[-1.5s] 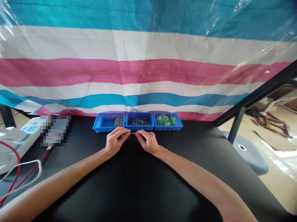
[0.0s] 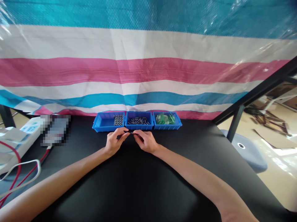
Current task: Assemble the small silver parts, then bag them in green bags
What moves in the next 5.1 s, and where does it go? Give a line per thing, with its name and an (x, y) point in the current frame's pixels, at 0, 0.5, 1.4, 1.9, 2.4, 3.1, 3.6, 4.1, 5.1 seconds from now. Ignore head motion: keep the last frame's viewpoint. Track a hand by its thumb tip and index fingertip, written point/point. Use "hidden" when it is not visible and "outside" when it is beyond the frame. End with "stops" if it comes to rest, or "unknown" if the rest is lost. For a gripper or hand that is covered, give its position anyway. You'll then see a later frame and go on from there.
right hand: (135, 136)/(132, 134) (135, 136)/(133, 137) (140, 127)/(140, 133) (140, 126)/(142, 134) stops

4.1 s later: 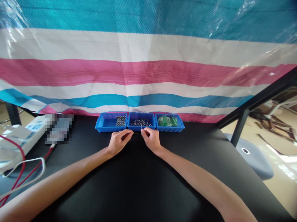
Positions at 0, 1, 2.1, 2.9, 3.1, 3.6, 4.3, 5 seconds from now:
right hand: (142, 129)/(144, 136) (143, 128)/(145, 136) (142, 129)/(142, 135) (140, 132)/(138, 133) (139, 133)/(138, 133) (139, 133)/(137, 134) (136, 135)/(135, 136) (136, 137)/(134, 133)

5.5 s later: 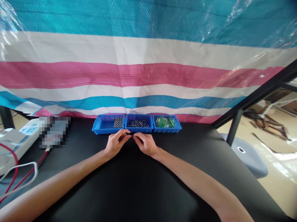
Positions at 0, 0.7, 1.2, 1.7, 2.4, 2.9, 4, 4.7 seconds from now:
left hand: (130, 136)/(129, 134) (126, 134)/(130, 132) (128, 137)/(129, 131) (128, 137)/(129, 132) (124, 136)/(122, 136) (126, 136)/(128, 134) stops

